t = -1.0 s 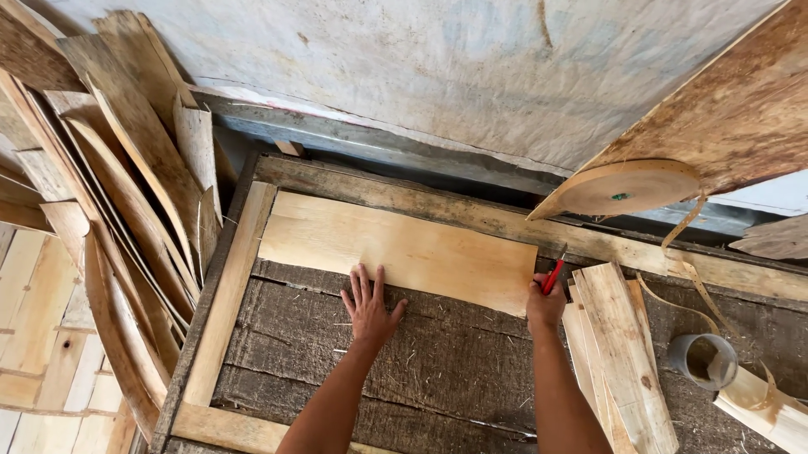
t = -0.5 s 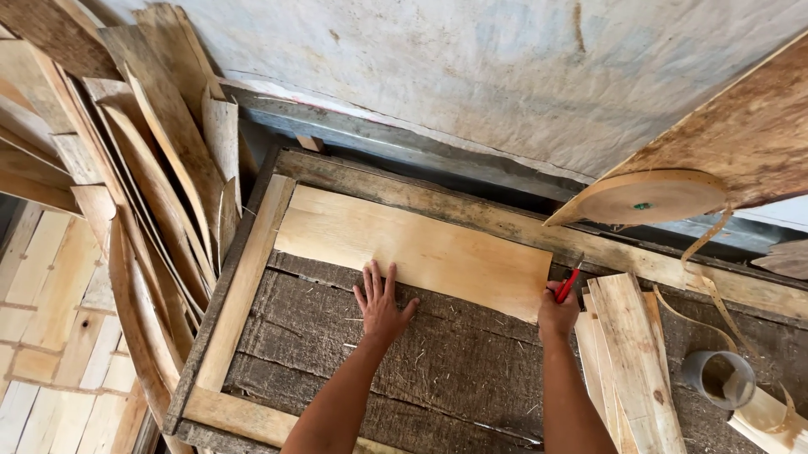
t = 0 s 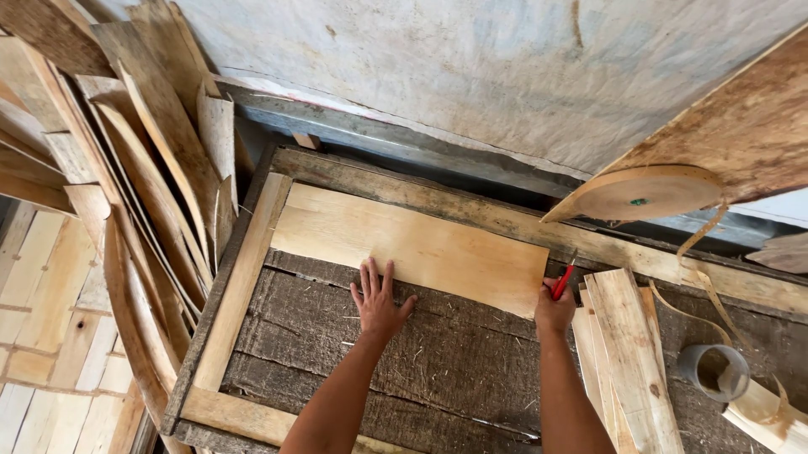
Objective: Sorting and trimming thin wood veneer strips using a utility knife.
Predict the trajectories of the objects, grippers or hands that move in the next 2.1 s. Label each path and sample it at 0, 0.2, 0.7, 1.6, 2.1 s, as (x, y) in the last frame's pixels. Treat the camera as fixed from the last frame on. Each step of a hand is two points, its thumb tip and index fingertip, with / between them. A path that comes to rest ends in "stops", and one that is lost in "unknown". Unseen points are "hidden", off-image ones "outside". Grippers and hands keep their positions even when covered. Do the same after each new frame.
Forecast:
red utility knife: (563, 280) (569, 284) (563, 298) (526, 312) (513, 312)
left hand: (414, 297)/(388, 260) (406, 288)/(389, 262) (486, 286)/(470, 248) (494, 290)/(481, 245) (494, 291)/(480, 244)
right hand: (542, 286)/(547, 282) (548, 286)/(553, 284) (550, 301)/(546, 298) (535, 314)/(532, 317) (516, 312)/(521, 316)

